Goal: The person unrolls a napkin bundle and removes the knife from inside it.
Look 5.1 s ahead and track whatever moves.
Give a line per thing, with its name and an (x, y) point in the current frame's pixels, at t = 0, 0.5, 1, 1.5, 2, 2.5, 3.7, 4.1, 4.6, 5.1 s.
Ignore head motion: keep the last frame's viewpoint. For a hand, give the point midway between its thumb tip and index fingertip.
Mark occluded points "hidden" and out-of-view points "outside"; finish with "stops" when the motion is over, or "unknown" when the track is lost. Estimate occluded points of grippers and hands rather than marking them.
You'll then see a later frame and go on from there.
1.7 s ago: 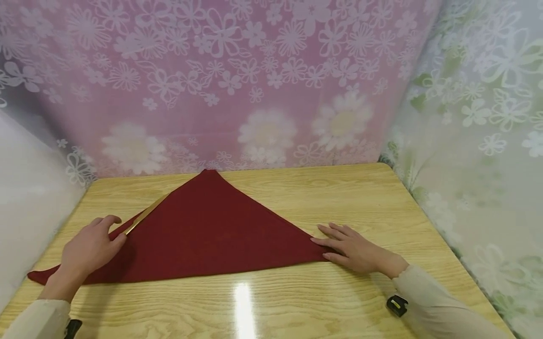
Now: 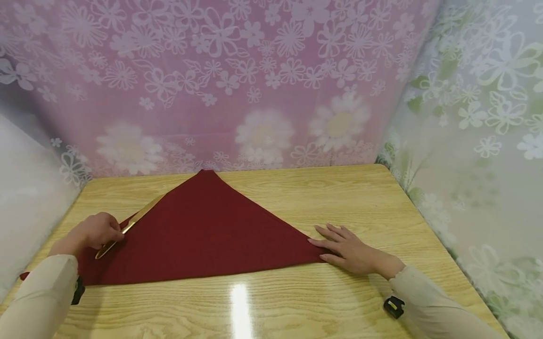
gold table knife: (132, 225) (131, 225) (145, 216) (198, 202) (233, 195) (278, 196) stops
left hand: (127, 238) (129, 237) (143, 229) (192, 211) (231, 200) (268, 197) (280, 196) stops

